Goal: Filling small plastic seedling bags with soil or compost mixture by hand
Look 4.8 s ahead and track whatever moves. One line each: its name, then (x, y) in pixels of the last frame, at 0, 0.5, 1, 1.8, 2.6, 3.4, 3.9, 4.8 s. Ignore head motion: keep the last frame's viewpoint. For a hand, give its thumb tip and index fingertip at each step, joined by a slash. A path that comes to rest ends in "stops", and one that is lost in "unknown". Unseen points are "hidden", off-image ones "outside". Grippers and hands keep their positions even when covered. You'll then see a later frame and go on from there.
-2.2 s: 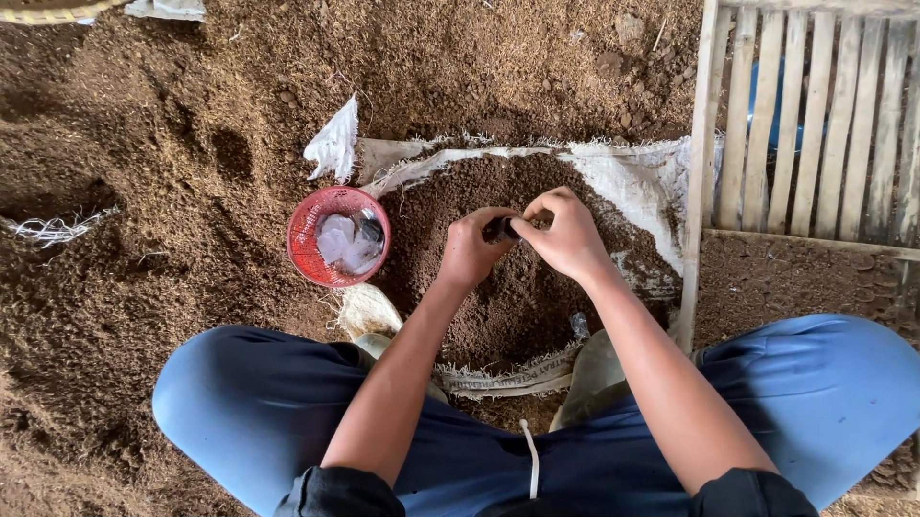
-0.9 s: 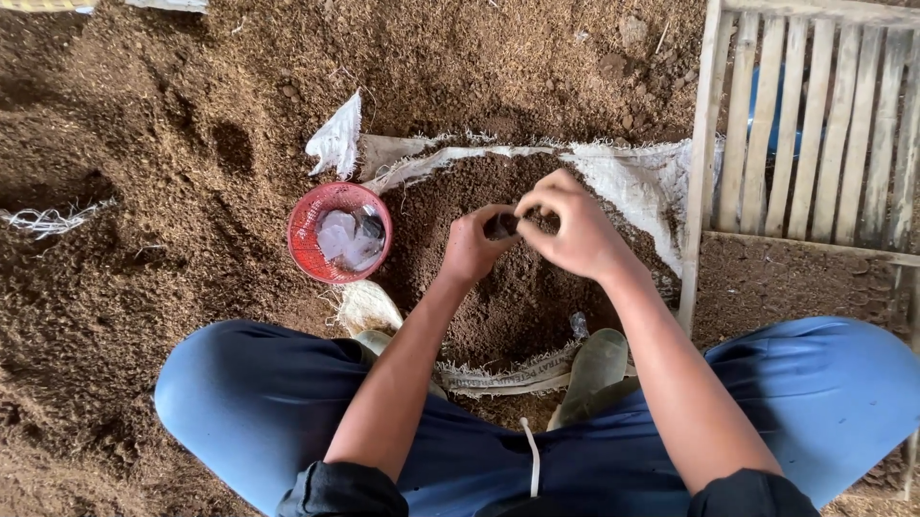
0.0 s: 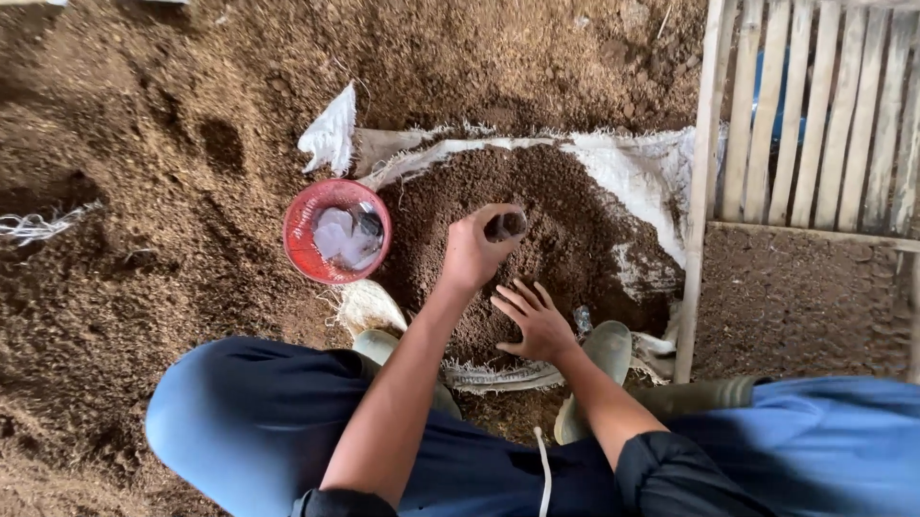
right hand: (497, 342)/(491, 297) (504, 290)/(501, 259) (580, 145)/(571, 173) (592, 122)/(586, 163) (604, 121)/(591, 171) (585, 122)/(580, 177) (521, 221)/(541, 222) (569, 137)/(564, 192)

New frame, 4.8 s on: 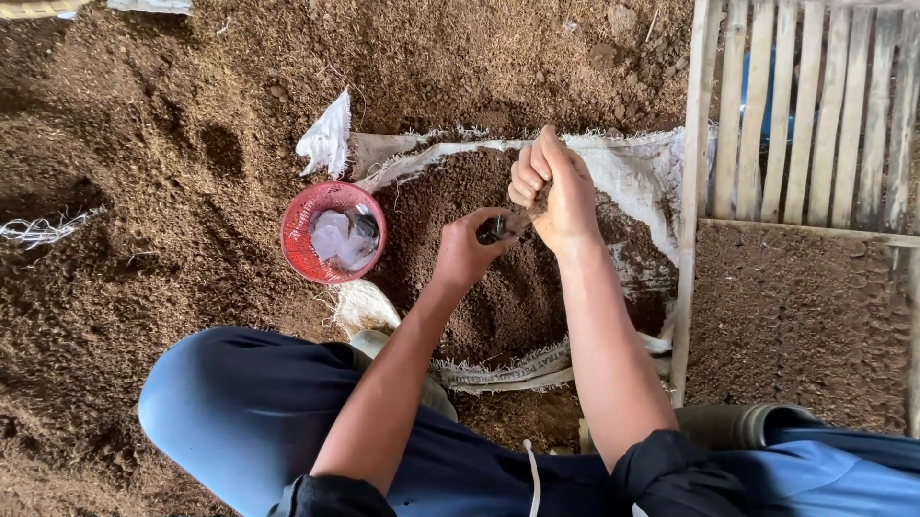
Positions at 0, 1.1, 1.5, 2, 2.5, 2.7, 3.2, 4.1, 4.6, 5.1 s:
right hand: (551, 126)/(547, 178) (508, 210)/(529, 214) (502, 217)/(524, 219) (507, 212)/(521, 219) (506, 219)/(520, 220) (519, 197)/(527, 212) (525, 206)/(528, 210) (568, 128)/(559, 178) (570, 131)/(559, 187) (571, 135)/(561, 186)

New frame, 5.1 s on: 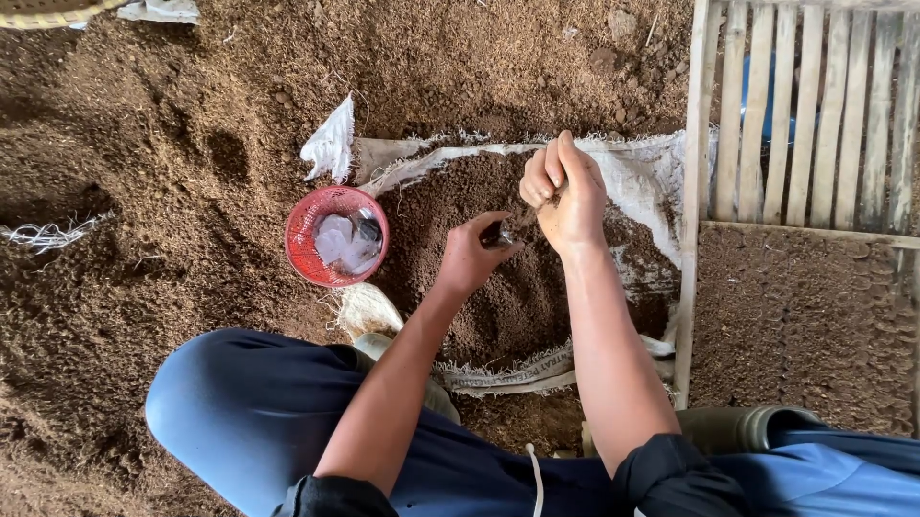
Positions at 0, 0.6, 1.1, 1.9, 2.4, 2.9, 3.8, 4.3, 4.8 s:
small plastic seedling bag: (500, 234) (497, 229) (504, 230) (519, 223) (520, 226) (517, 228) (511, 220) stops
right hand: (568, 136)/(558, 187) (507, 224)/(521, 214) (518, 203)/(526, 202) (533, 189)/(531, 203) (539, 198)/(542, 190) (539, 203)/(539, 193) (519, 222)/(516, 210) (492, 243)/(491, 265) (582, 96)/(566, 148)

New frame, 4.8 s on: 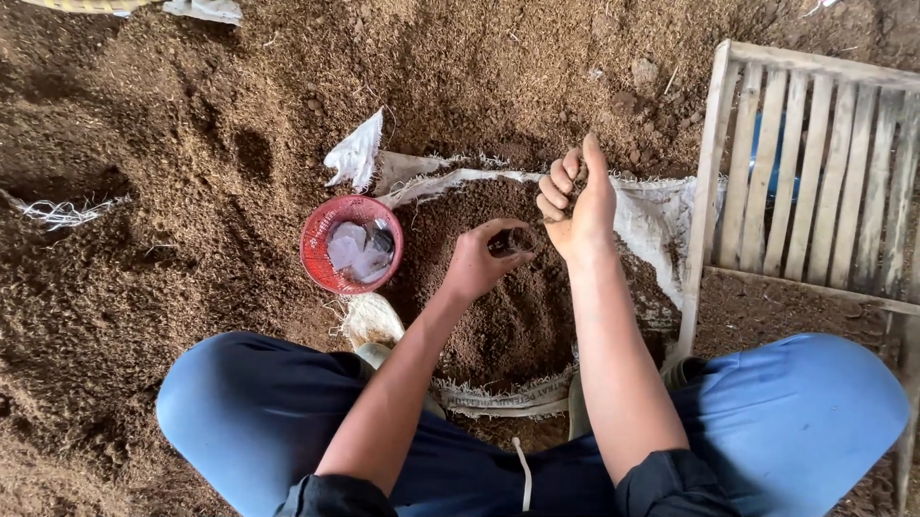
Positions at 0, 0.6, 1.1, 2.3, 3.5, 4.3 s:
small plastic seedling bag: (513, 241) (508, 241) (504, 234) (498, 229) (506, 237) (507, 233)
left hand: (525, 255)/(526, 225) (528, 254)/(515, 225) (526, 244)/(510, 215) (512, 237)/(496, 208) (518, 245)/(508, 211) (521, 247)/(511, 220)
right hand: (596, 133)/(578, 177) (567, 153)/(563, 191) (497, 222)/(509, 192) (538, 230)/(548, 229) (550, 154)/(537, 172) (498, 211)/(501, 209)

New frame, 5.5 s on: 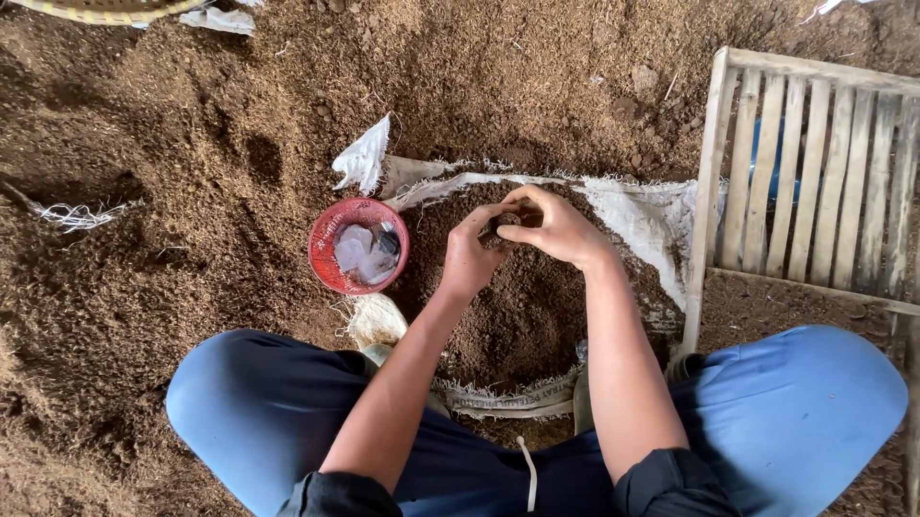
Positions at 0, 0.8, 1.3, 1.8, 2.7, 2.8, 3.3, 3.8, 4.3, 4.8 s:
small plastic seedling bag: (503, 225) (514, 214) (551, 174) (857, 227) (819, 361) (813, 362) (811, 362) (806, 363) (813, 366) (812, 372)
left hand: (516, 234)/(510, 206) (523, 221)/(503, 198) (452, 243)/(465, 235) (550, 250)/(564, 250) (601, 262)/(612, 238) (600, 261)/(613, 239) (604, 259)/(617, 241) (603, 261)/(614, 244) stops
right hand: (492, 227)/(501, 208) (506, 236)/(514, 207) (521, 183)/(539, 157) (821, 237)/(860, 208) (806, 379)/(811, 359) (804, 384)/(807, 360) (802, 371)/(804, 354) (799, 377)/(794, 371) (810, 357)/(796, 357) (831, 372)/(816, 367)

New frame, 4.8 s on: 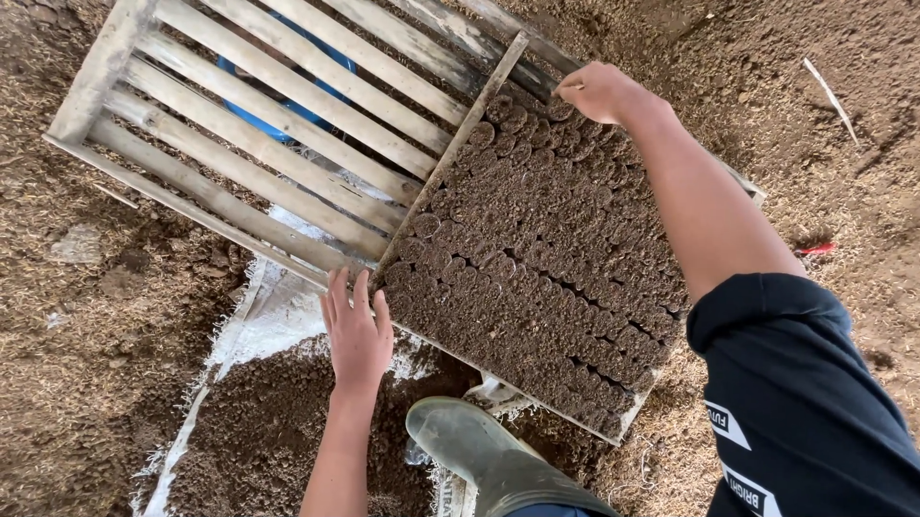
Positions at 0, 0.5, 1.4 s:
right hand: (565, 93)/(556, 98) (557, 93)/(548, 97) (566, 68)/(551, 87)

